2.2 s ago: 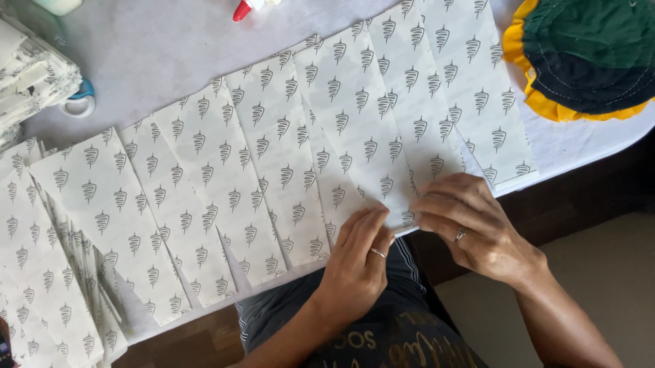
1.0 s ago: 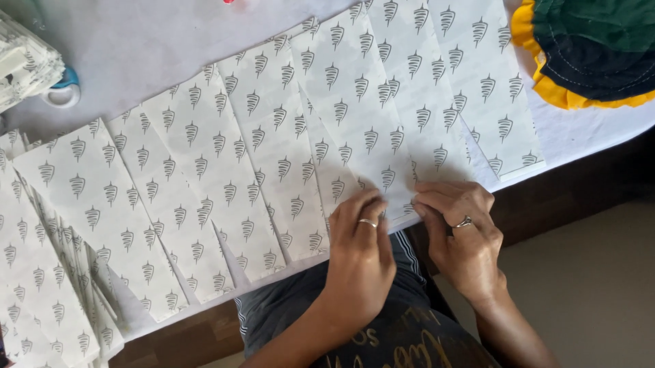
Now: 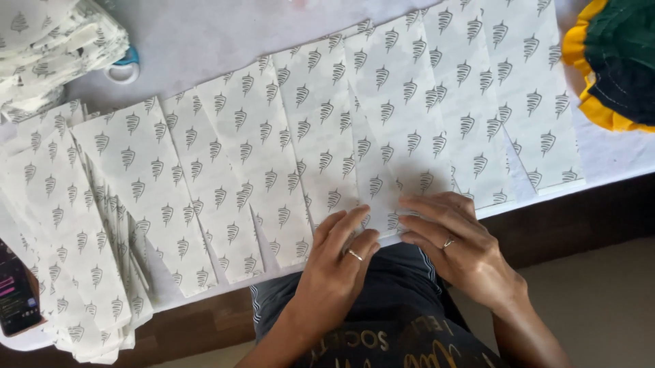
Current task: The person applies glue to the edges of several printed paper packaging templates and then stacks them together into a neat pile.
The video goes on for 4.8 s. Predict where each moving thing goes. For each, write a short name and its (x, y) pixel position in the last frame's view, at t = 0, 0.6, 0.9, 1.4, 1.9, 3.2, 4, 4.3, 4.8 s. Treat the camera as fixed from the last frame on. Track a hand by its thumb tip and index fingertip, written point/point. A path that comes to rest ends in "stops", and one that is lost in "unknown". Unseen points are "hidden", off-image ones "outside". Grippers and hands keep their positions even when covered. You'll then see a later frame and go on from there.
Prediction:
left hand: (377, 244)/(374, 235) (372, 241)/(365, 233) (376, 244)/(366, 251) (374, 234)/(373, 246) (367, 235)/(373, 231) (322, 252)/(319, 247) (329, 264)/(329, 257) (326, 258)/(320, 260) (326, 245)/(326, 252)
right hand: (406, 237)/(405, 219) (404, 235)/(402, 229) (408, 242)/(403, 235) (398, 231)/(404, 229) (401, 225)/(401, 224) (355, 250)/(348, 238) (363, 254)/(351, 245) (362, 251)/(354, 244) (356, 242)/(357, 242)

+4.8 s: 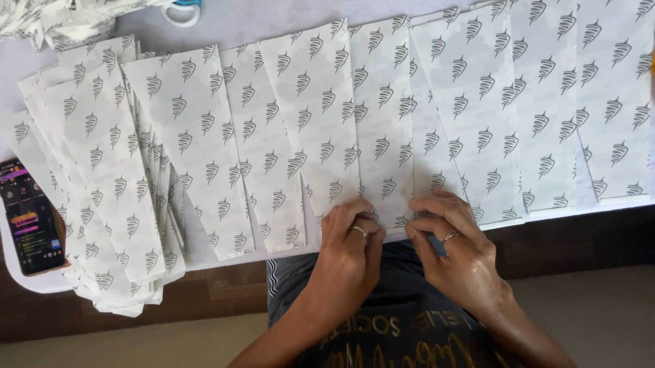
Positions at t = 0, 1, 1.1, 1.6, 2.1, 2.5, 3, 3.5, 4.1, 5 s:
left hand: (379, 227)/(378, 233) (376, 226)/(379, 221) (373, 227)/(378, 222) (326, 249)/(324, 235) (320, 247)/(317, 241) (317, 250)/(319, 243) (323, 240)/(318, 245) (310, 237)/(315, 232) (314, 240)/(315, 230) (256, 258)/(257, 251)
right hand: (410, 228)/(411, 228) (396, 224)/(405, 211) (397, 223)/(403, 209) (357, 247)/(353, 229) (358, 240)/(354, 236) (357, 240)/(355, 240) (352, 234)/(356, 237) (355, 230)/(351, 225) (343, 231)/(345, 220) (290, 250)/(288, 246)

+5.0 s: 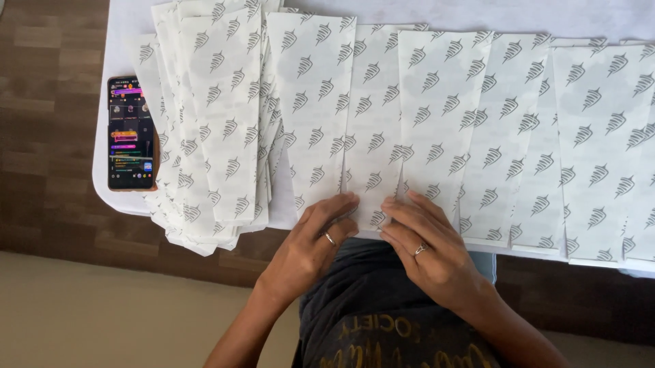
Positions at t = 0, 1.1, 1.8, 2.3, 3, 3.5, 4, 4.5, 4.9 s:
printed white paper sleeve: (312, 114) (312, 114) (312, 114) (312, 114) (316, 118) (320, 119) (322, 119) (322, 122) (320, 125)
left hand: (349, 230)/(352, 224) (356, 226)/(353, 218) (354, 223)/(353, 216) (311, 232)/(310, 221) (289, 229)/(298, 221) (300, 220)/(298, 223) (303, 217)/(297, 215) (305, 218)/(292, 210) (299, 214)/(291, 212)
right hand: (384, 231)/(385, 227) (376, 221)/(380, 221) (389, 220)/(382, 220) (382, 220)/(367, 215) (330, 221)/(329, 225) (324, 219)/(330, 225) (323, 215)/(327, 216) (333, 215)/(328, 214) (319, 212)/(330, 222)

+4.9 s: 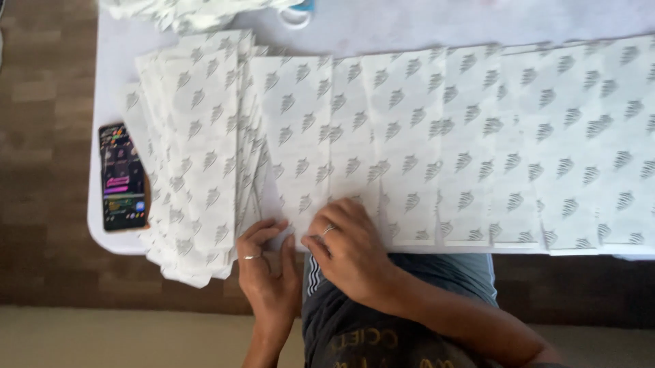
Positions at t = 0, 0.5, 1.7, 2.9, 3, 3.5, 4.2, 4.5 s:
printed white paper sleeve: (299, 148) (283, 143) (283, 143) (283, 143) (283, 143) (293, 149) hidden hidden
left hand: (287, 235)/(278, 234) (309, 225)/(312, 220) outside (557, 96)/(567, 91) (430, 116)/(421, 125) (314, 176)/(276, 156) (407, 167)/(375, 137) (414, 151)/(364, 117)
right hand: (305, 231)/(316, 240) (378, 225)/(363, 216) outside outside outside outside (528, 176)/(508, 152) (529, 159)/(553, 127)

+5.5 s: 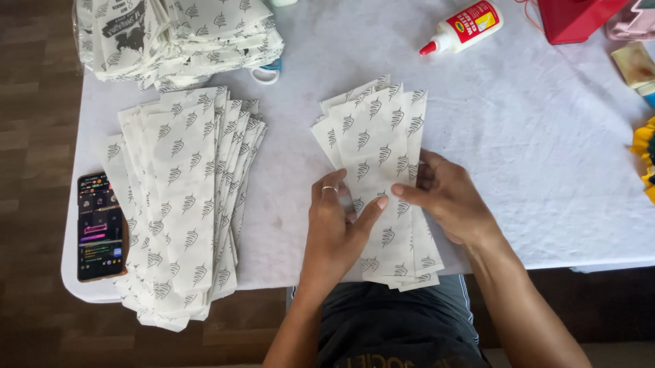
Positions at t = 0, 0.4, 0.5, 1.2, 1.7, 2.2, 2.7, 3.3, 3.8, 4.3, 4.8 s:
bunch of printed paper sleeves: (384, 184) (374, 158) (367, 176) (384, 181) (407, 191) (415, 199) (415, 205) (415, 202) (413, 204) (416, 207) (418, 202)
left hand: (385, 205)/(343, 179) (379, 183)/(363, 163) (376, 178)/(373, 157) (387, 190)/(370, 154) (356, 203)/(335, 164) (370, 204)/(351, 177) (370, 209)/(352, 177) stops
right hand: (388, 196)/(402, 160) (404, 195)/(399, 139) (418, 192)/(423, 165) (452, 219)/(482, 190) (467, 209)/(500, 170) (521, 206)/(530, 199) (523, 206)/(529, 202) (524, 207)/(528, 206) (519, 204)/(524, 198) (526, 195)/(527, 189) (530, 214)/(538, 163)

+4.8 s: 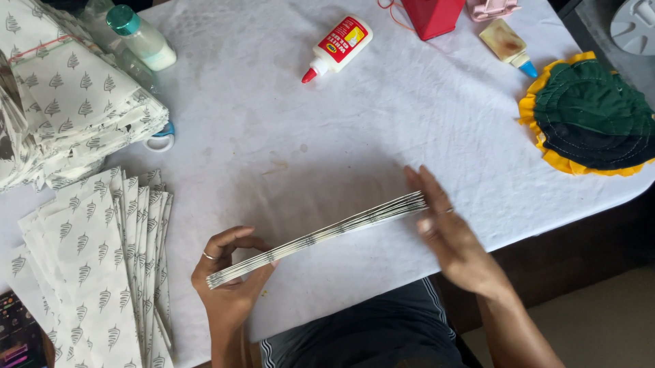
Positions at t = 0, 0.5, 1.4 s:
bunch of printed paper sleeves: (317, 238) (327, 282) outside
left hand: (279, 257)/(251, 232) (262, 309)/(231, 257) outside
right hand: (423, 222)/(422, 167) (433, 262)/(447, 243) (522, 332)/(479, 312)

